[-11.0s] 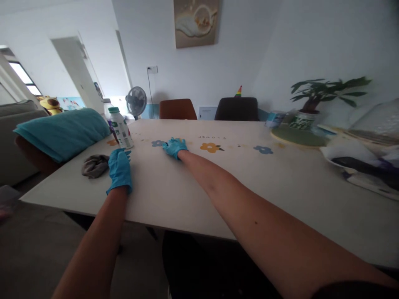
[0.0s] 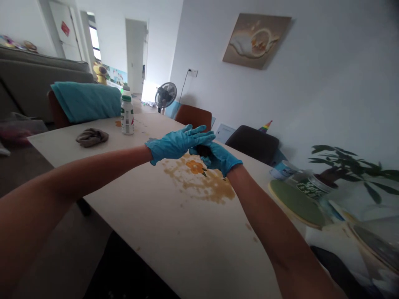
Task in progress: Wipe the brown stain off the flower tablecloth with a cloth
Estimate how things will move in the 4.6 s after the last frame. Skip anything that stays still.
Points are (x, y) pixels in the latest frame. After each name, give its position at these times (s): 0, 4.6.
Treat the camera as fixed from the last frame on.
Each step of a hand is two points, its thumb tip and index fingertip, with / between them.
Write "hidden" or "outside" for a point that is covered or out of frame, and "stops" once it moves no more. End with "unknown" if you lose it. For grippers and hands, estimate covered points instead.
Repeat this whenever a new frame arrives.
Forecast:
dark wiping cloth: (202, 150) (227, 155)
left hand: (191, 149)/(210, 138) (229, 160)/(223, 157)
right hand: (193, 137)/(192, 143) (228, 154)/(228, 153)

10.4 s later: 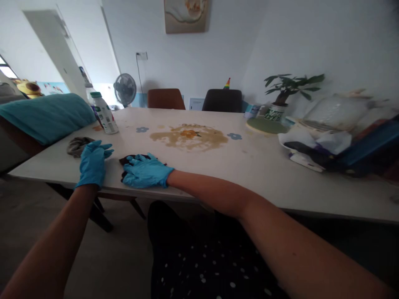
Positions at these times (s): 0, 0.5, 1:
dark wiping cloth: (131, 164) (163, 164) (197, 164)

